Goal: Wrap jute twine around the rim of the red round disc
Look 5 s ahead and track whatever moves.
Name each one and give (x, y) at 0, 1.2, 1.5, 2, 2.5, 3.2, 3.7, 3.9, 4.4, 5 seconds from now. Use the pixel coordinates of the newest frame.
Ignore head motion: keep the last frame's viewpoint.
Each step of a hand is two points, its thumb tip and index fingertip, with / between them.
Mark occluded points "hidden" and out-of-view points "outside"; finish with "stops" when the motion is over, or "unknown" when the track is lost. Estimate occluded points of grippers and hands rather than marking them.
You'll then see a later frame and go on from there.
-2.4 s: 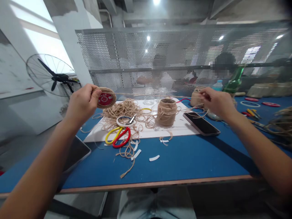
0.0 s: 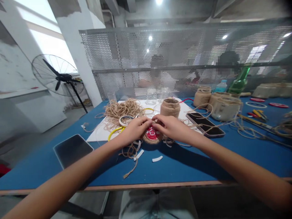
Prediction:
red round disc with twine-wrapped rim: (152, 134) (154, 139) (154, 137) (155, 130) (152, 133) (154, 127) (153, 127) (154, 127) (153, 123) (152, 123)
left hand: (153, 121)/(151, 129) (149, 130)/(153, 115) (150, 129)/(151, 114) (149, 129)/(151, 122) (146, 128)/(152, 124) (149, 127)/(151, 115) (149, 127)/(150, 115) (151, 131)/(151, 114) (150, 129)/(150, 113) (149, 127)/(151, 115)
right hand: (155, 126)/(152, 124) (154, 129)/(155, 128) (155, 127)/(155, 128) (158, 121)/(158, 123) (154, 128)/(155, 127) (159, 120)/(157, 121) (159, 122)/(155, 121) (160, 120)/(155, 118) (157, 129)/(152, 115) (158, 128)/(151, 115)

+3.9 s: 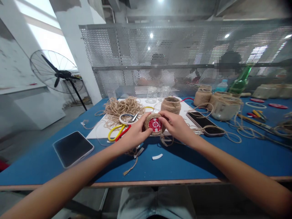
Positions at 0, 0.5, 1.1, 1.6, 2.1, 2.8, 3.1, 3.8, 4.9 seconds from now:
red round disc with twine-wrapped rim: (155, 125) (154, 121) (153, 120) (153, 120) (153, 118) (154, 119) (155, 119) (153, 119) (143, 117)
long strand of jute twine: (196, 130) (194, 129) (194, 130) (195, 129) (195, 129) (196, 129) (196, 130) (177, 136) (175, 126)
left hand: (152, 129)/(152, 112) (152, 126)/(152, 111) (150, 124)/(152, 113) (149, 122)/(151, 115) (149, 120)/(149, 121) (149, 121)/(149, 124) (150, 123)/(150, 125) (149, 124)/(149, 125) (137, 112)/(137, 117)
right hand: (161, 118)/(157, 116) (158, 126)/(154, 113) (160, 126)/(153, 112) (159, 123)/(158, 107) (160, 121)/(159, 111) (162, 119)/(162, 114) (161, 118)/(163, 119) (161, 118)/(163, 121) (182, 112)/(184, 113)

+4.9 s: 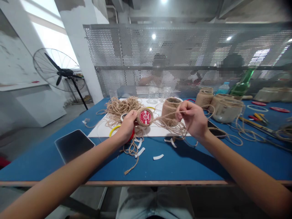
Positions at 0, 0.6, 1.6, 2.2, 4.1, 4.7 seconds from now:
red round disc with twine-wrapped rim: (145, 117) (141, 129) (139, 117) (136, 116) (146, 129) (148, 134)
long strand of jute twine: (178, 127) (181, 125) (181, 126) (184, 126) (184, 129) (185, 129)
left hand: (140, 112)/(140, 117) (139, 116)/(141, 123) (135, 111)/(138, 114) (129, 109)/(132, 113) unknown
right hand: (185, 113)/(187, 114) (202, 98)/(202, 100) (221, 94)/(220, 95) (242, 90)/(239, 91) (150, 126)/(145, 124) (149, 128)/(147, 127)

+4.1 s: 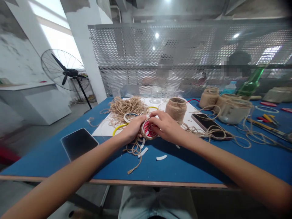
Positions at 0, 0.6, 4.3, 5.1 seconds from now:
red round disc with twine-wrapped rim: (150, 129) (152, 134) (161, 136) (161, 136)
red and yellow handled scissors: (121, 128) (121, 128) (126, 147) (126, 148)
right hand: (154, 126)/(148, 124) (153, 128)/(151, 127) (161, 130)/(160, 132) (161, 130)/(160, 132)

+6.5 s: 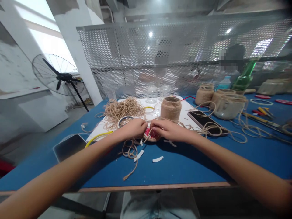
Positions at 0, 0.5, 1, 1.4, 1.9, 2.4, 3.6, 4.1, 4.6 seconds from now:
red round disc with twine-wrapped rim: (151, 133) (146, 121) (144, 118) (145, 116) (147, 116) (147, 115) (143, 128) (145, 133) (142, 131)
left hand: (148, 125)/(145, 132) (143, 114)/(145, 116) (137, 109)/(140, 110) (138, 109)/(140, 108) (140, 111)/(141, 108) (139, 110)/(140, 107) (142, 115)/(143, 117) (147, 121)/(148, 122) (144, 116)/(144, 121)
right hand: (154, 129)/(153, 132) (157, 125)/(153, 126) (154, 125)/(153, 128) (152, 125)/(147, 119) (151, 123)/(147, 117) (152, 121)/(149, 118) (151, 125)/(149, 128) (151, 127)/(147, 129) (150, 128)/(146, 131)

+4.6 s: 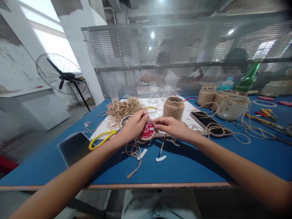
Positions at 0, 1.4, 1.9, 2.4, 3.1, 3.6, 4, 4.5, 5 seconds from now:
red round disc with twine-wrapped rim: (146, 130) (149, 130) (153, 133) (154, 134) (154, 136) (155, 139) stops
long strand of jute twine: (194, 128) (194, 128) (194, 128) (194, 128) (193, 128) (191, 129) (190, 128) (186, 135) (186, 136)
left hand: (148, 115)/(148, 120) (150, 119)/(150, 120) (153, 122)/(155, 121) (154, 124)/(153, 123) (153, 124)/(152, 125) (153, 126)/(153, 128) (153, 127)/(153, 128) (153, 129)/(153, 128) (151, 130)/(150, 131)
right hand: (155, 127)/(151, 130) (156, 124)/(149, 124) (157, 124)/(153, 128) (157, 123)/(156, 129) (156, 125)/(155, 130) (157, 130)/(157, 134) (157, 129)/(156, 134) (163, 120)/(161, 124) (165, 120)/(166, 123)

